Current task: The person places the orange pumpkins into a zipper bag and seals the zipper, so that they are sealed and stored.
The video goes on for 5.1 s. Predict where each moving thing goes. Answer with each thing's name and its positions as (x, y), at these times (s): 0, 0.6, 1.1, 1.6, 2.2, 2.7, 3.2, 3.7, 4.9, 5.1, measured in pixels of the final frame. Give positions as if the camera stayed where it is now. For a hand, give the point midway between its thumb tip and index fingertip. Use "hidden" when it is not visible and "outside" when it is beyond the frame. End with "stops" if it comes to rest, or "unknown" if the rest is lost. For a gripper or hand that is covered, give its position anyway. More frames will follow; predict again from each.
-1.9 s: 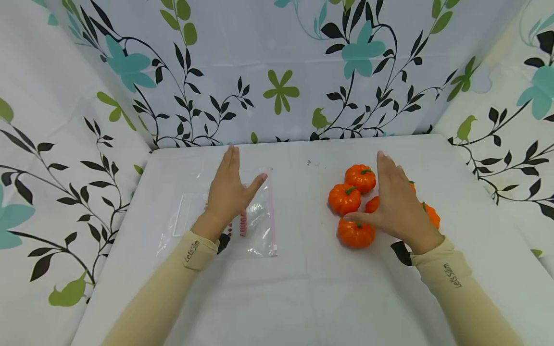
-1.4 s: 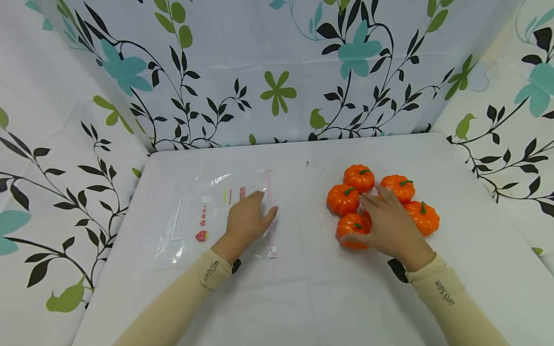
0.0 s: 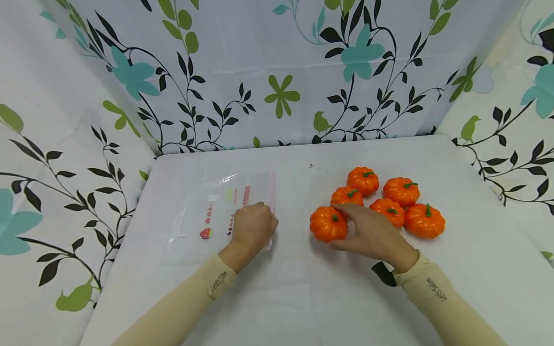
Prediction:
clear zipper bag: (222, 216) (226, 214) (230, 210) (230, 208) (231, 213) stops
small orange pumpkin: (328, 224) (288, 208) (280, 218) (278, 216) (260, 214) (259, 212) (235, 221) (214, 223) stops
small orange pumpkin: (347, 200) (347, 200) (347, 200) (347, 200) (347, 200) (347, 200) (347, 200) (347, 200) (344, 204) (331, 202)
left hand: (261, 219) (262, 216) (267, 214) (267, 213) (266, 216) (272, 213) (267, 211) stops
right hand: (326, 225) (283, 208) (272, 219) (271, 219) (283, 206) (271, 213) (263, 218) (316, 184) (344, 208) (331, 206)

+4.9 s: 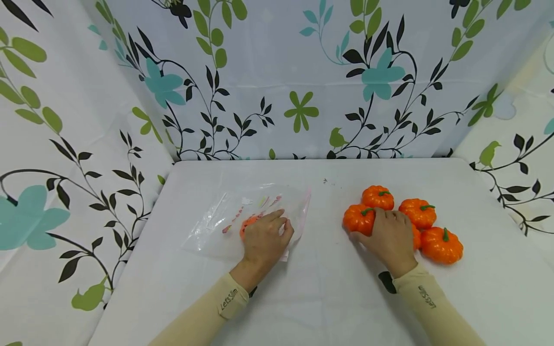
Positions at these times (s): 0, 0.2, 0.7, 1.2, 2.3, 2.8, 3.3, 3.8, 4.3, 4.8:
small orange pumpkin: (359, 220) (347, 217) (307, 222) (296, 226) (265, 228) (256, 227) (251, 226) stops
small orange pumpkin: (377, 199) (377, 199) (377, 199) (377, 199) (377, 199) (377, 199) (377, 199) (377, 199) (377, 199) (363, 198)
right hand: (359, 224) (346, 221) (304, 225) (290, 227) (291, 223) (280, 234) (329, 192) (374, 180) (373, 201) (359, 201)

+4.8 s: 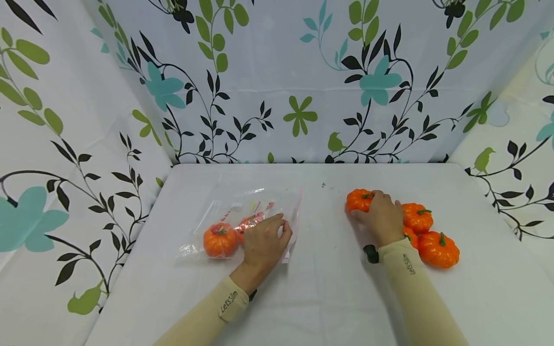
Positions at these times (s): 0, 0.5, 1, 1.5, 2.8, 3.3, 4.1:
small orange pumpkin: (361, 202) (311, 216) (293, 218) (277, 212) (265, 199) stops
right hand: (357, 204) (309, 216) (289, 218) (282, 217) (281, 223) (282, 224) (383, 205)

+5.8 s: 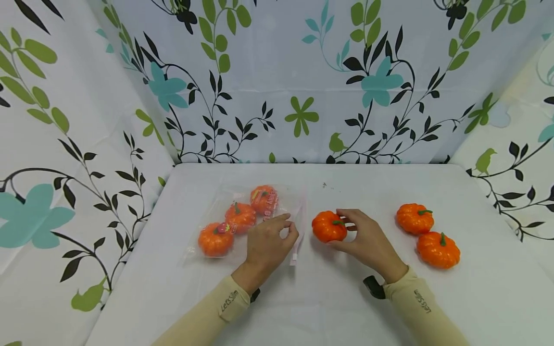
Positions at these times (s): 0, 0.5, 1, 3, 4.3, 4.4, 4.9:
small orange pumpkin: (329, 227) (304, 228) (286, 232) hidden (252, 228) stops
small orange pumpkin: (438, 250) (438, 250) (438, 250) (438, 250) (438, 250) (438, 245) (425, 247)
right hand: (328, 227) (298, 228) (281, 231) unknown

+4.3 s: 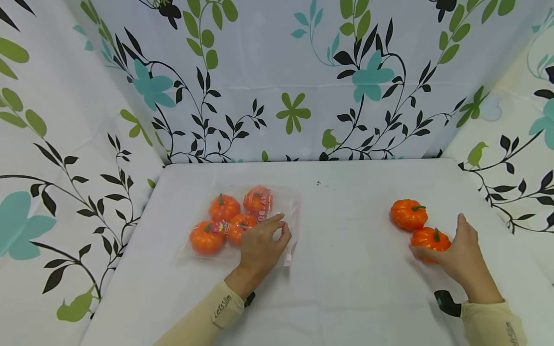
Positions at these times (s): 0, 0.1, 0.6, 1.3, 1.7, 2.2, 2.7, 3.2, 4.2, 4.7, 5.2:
small orange pumpkin: (430, 243) (431, 243) (418, 245) (330, 224) (300, 221) (287, 218) (281, 215) (281, 214) (277, 210) stops
right hand: (432, 228) (433, 234) (414, 241) (326, 223) (296, 220) (279, 219) (282, 216) (289, 234) (349, 203) (398, 191) (408, 210)

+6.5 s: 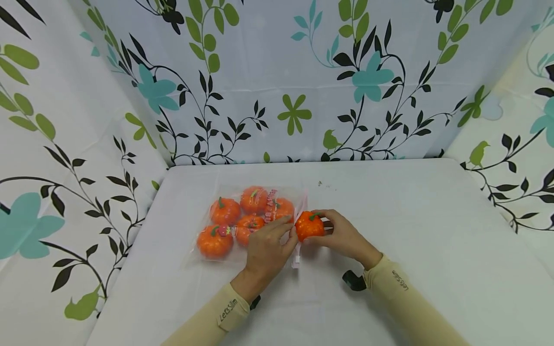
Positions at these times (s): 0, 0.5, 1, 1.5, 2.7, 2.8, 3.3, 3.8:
small orange pumpkin: (309, 227) (299, 232) (294, 232) (293, 233) hidden hidden hidden (284, 227)
left hand: (291, 227) (291, 227) (292, 225) (293, 226) (296, 224) (297, 222) (307, 223) (304, 247)
right hand: (303, 226) (290, 230) (291, 233) (292, 234) (290, 233) (292, 234) (313, 217) (318, 210)

